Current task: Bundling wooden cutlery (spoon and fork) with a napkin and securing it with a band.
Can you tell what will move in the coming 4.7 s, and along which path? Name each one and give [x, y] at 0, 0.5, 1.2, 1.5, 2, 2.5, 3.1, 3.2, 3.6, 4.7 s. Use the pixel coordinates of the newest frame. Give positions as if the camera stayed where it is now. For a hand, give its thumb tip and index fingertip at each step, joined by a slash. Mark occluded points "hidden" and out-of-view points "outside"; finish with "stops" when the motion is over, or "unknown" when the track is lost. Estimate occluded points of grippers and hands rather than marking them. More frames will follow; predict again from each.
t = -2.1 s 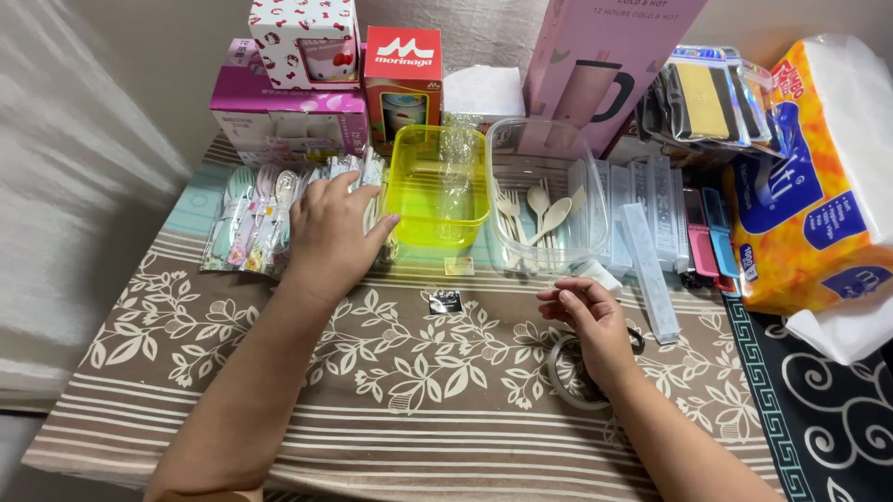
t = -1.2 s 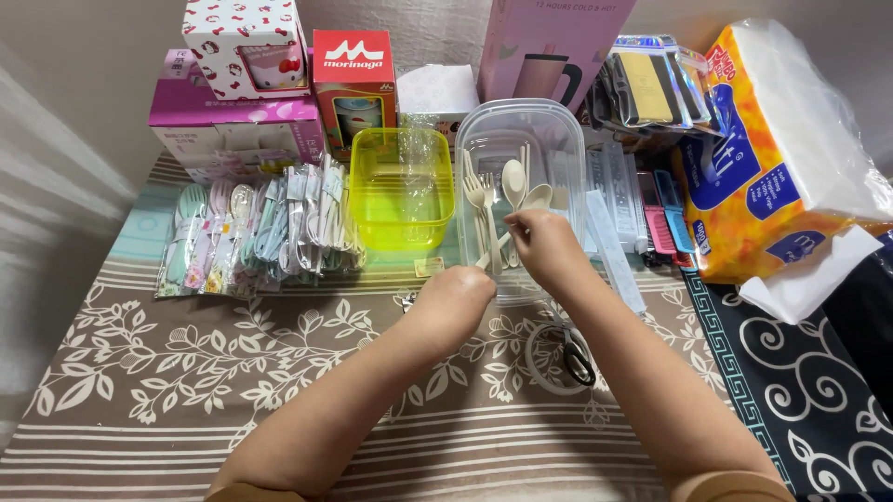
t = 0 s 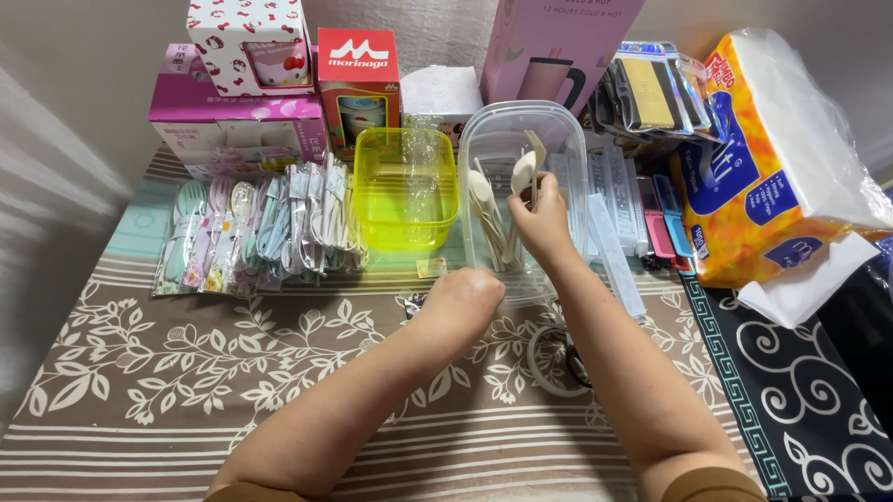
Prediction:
beige spoon: [526, 179] [523, 182] [531, 187] [528, 188] [530, 192] [554, 204] [566, 207] [572, 202] [626, 225] [499, 315]
beige fork: hidden hidden hidden hidden hidden [549, 203] [558, 207] [576, 210] [613, 235] [503, 321]
pair of beige chopsticks: hidden hidden hidden hidden [519, 176] [537, 190] [539, 187] [544, 181] [625, 194] [484, 329]
left hand: [485, 292]/[485, 305] [483, 294]/[484, 305] [485, 293]/[485, 305] [484, 295]/[484, 303] [487, 296]/[486, 309] [483, 299]/[485, 314] [486, 294]/[490, 307] [484, 285]/[492, 283] [482, 264]/[486, 223] [497, 343]/[488, 299]
right hand: [515, 200]/[526, 184] [514, 207]/[524, 193] [500, 229]/[522, 203] [500, 235]/[524, 199] [509, 233]/[528, 194] [538, 220]/[544, 198] [541, 218]/[542, 219] [546, 203]/[534, 199] [605, 208]/[585, 231] [510, 325]/[516, 295]

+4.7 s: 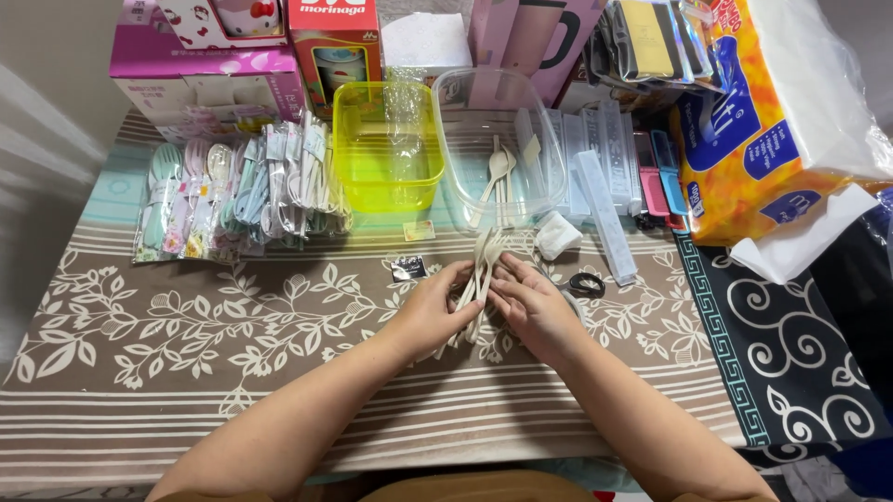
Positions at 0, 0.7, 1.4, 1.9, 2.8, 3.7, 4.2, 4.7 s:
beige spoon: [484, 276] [478, 279] [478, 279] [478, 279] [481, 264] [477, 205] [479, 192] [497, 197]
crumpled white tissue: [557, 236] [559, 234] [555, 235] [553, 238] [564, 225] [485, 185] [479, 190] [484, 193]
clear plastic sleeve: hidden hidden [404, 123] [356, 291] [380, 277] stops
left hand: [481, 304]/[473, 260] [464, 270]/[451, 273] [406, 135]/[401, 135] [375, 284]/[361, 253] [474, 283]/[467, 276] [476, 224]/[480, 200] [472, 219]/[479, 192] [485, 212]/[496, 220]
right hand: [494, 285]/[502, 255] [563, 241]/[576, 234] [562, 248]/[571, 240] [557, 250]/[571, 240] [560, 230]/[561, 220] [494, 202]/[487, 196] [487, 204]/[480, 197] [508, 202]/[490, 199]

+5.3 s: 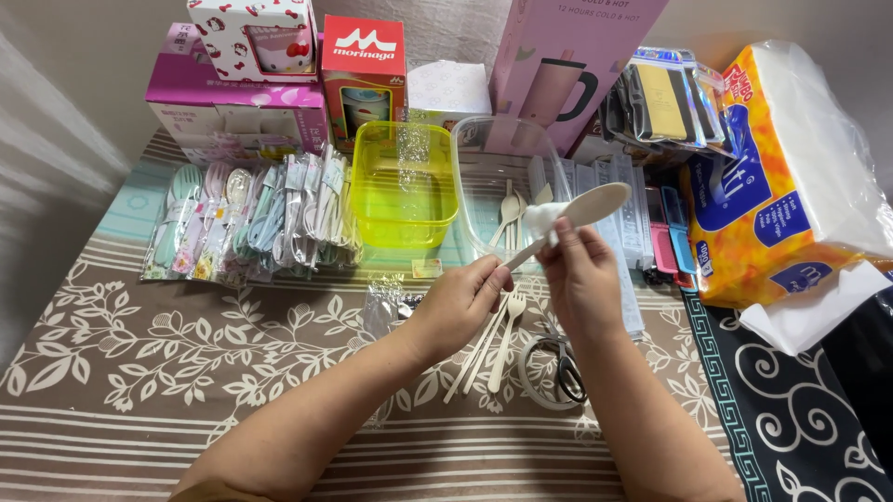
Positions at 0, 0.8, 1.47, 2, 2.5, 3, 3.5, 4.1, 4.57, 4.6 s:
beige spoon: [551, 231] [487, 235] [511, 263] [522, 255] [555, 239] [484, 247] [469, 285] [525, 284] [561, 244] [575, 228]
crumpled white tissue: [544, 219] [466, 295] [532, 216] [524, 218] [509, 250] [470, 317] [525, 314] [591, 310] stops
clear plastic sleeve: [382, 318] [382, 318] [382, 318] [382, 318] [382, 318] [382, 318] [382, 318] [378, 350] [419, 267] [421, 266]
left hand: [505, 268]/[504, 295] [478, 230]/[496, 243] [507, 277]/[502, 284] [509, 274]/[510, 280] [507, 281]/[494, 297] [492, 250]/[506, 240] [492, 285]/[486, 266] [391, 313]/[366, 311] [430, 260]/[434, 239] [435, 246]/[442, 225]
right hand: [563, 220]/[559, 237] [458, 301]/[468, 307] [547, 236]/[532, 211] [563, 227]/[536, 222] [519, 254]/[508, 261] [479, 302]/[461, 318] [569, 308]/[569, 300] [522, 307]/[512, 305] [606, 260]/[601, 256] [624, 248]/[621, 244]

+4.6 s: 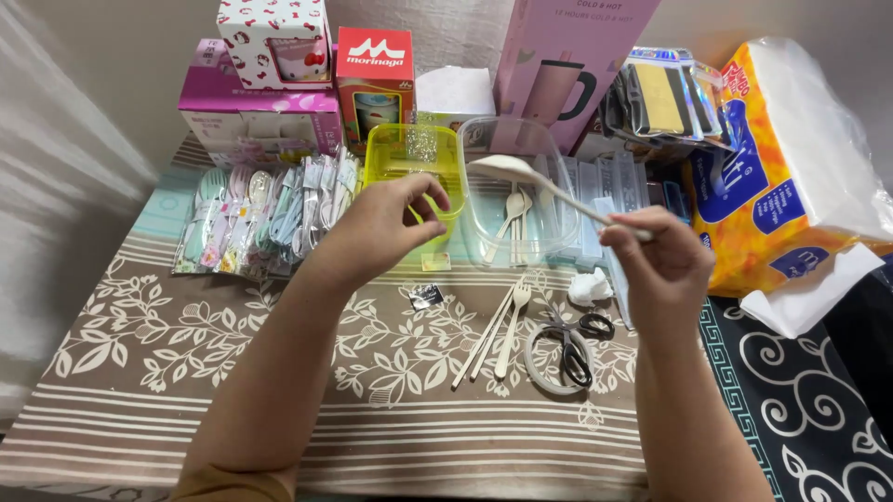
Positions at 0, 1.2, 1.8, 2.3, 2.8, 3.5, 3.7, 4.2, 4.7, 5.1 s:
beige spoon: [551, 191] [543, 188] [425, 216] [426, 232] [384, 307] stops
beige fork: [512, 325] [512, 325] [512, 325] [512, 325] [512, 325] [506, 272] [494, 228] [474, 227] [501, 203] [506, 203]
crumpled white tissue: [589, 289] [589, 289] [589, 289] [589, 289] [589, 289] [586, 268] [544, 216] [510, 209] [501, 211] [508, 206]
clear plastic sleeve: [427, 251] [448, 258] [447, 254] [434, 270] [411, 314] [424, 320] stops
left hand: [439, 231]/[445, 212] [493, 253]/[500, 241] [498, 237]/[503, 221] [487, 255]/[501, 235] [459, 320]/[454, 310] [501, 299]/[489, 298] [487, 243]/[480, 256] [468, 234]/[467, 253] [486, 220]/[490, 235] [497, 226]/[493, 247]
right hand: [612, 226]/[609, 223] [638, 188]/[597, 195] [512, 220]/[512, 214] [494, 254]/[492, 251] [554, 259]/[554, 250] [584, 262]/[578, 257] [543, 233]/[548, 210] [497, 229]/[483, 218] [518, 226]/[513, 215] [523, 220]/[522, 214]

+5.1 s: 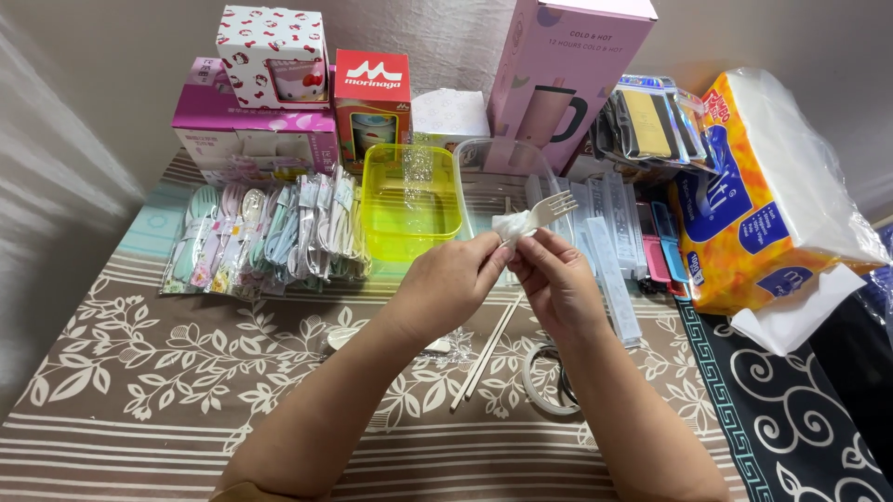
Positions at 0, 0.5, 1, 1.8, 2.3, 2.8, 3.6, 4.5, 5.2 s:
beige fork: [519, 227] [549, 195] [471, 207] [508, 245] [554, 232] [521, 238] [482, 259] [525, 306] [532, 327]
crumpled white tissue: [512, 227] [513, 233] [519, 226] [555, 205] [575, 214] [511, 300] [563, 315] [570, 327] [570, 327]
left hand: [503, 247]/[497, 268] [512, 248]/[500, 259] [474, 211]/[476, 239] [501, 252]/[493, 282] [512, 254]/[506, 280] [513, 248]/[534, 254] [515, 267]/[520, 250] [437, 346]/[432, 333] [447, 342]/[446, 340]
right hand: [525, 241]/[524, 235] [523, 242]/[524, 233] [535, 245]/[531, 228] [560, 221]/[556, 210] [585, 213]/[569, 208] [507, 282]/[489, 286] [564, 304]/[561, 305] [577, 313]/[564, 306] [581, 321]/[572, 314]

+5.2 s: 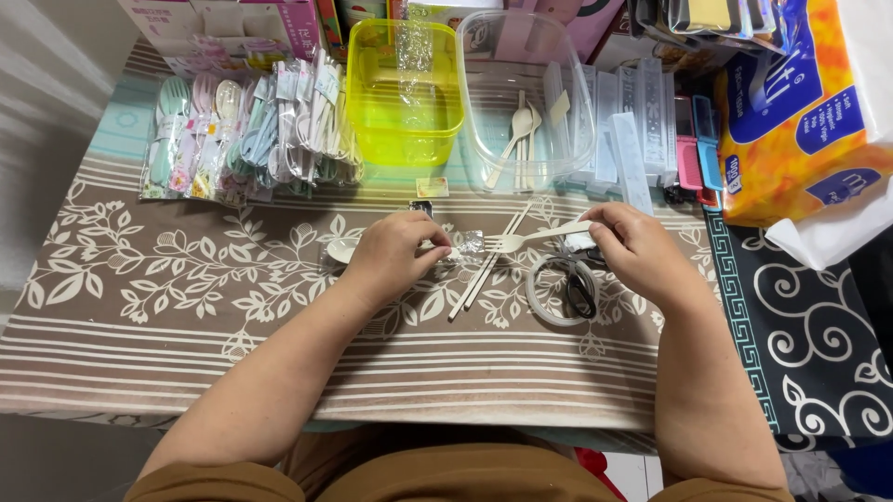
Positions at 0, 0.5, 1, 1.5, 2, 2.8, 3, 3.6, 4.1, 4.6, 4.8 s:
beige spoon: [377, 250] [377, 250] [391, 255] [401, 258] [401, 259] [402, 258] [403, 257] [412, 253] stops
beige fork: [539, 234] [509, 241] [465, 249] [439, 252] [436, 252] [421, 255] [414, 254] [421, 251] stops
crumpled white tissue: [579, 240] [579, 240] [579, 240] [579, 240] [579, 240] [579, 240] [579, 240] [579, 240] [581, 236] [582, 233] [568, 209]
clear plastic sleeve: [440, 247] [439, 252] [415, 253] [421, 256] [422, 256] [425, 256] [428, 253] stops
left hand: [446, 251]/[445, 248] [460, 250]/[460, 250] [362, 278]/[362, 232] [382, 273]/[385, 242] [384, 276]/[388, 243] [386, 280]/[386, 248] [396, 268]/[391, 235] [422, 213]/[418, 206] [418, 217]/[423, 199] [479, 302]/[456, 282] [466, 292]/[453, 281]
right hand: [594, 227]/[585, 220] [557, 237]/[547, 229] [521, 248]/[522, 233] [508, 243]/[510, 220] [504, 254]/[508, 216] [494, 260]/[489, 231] [521, 228]/[515, 211] [519, 234]/[512, 228] [544, 219]/[536, 213] [591, 234]/[589, 224] [574, 209]/[567, 203]

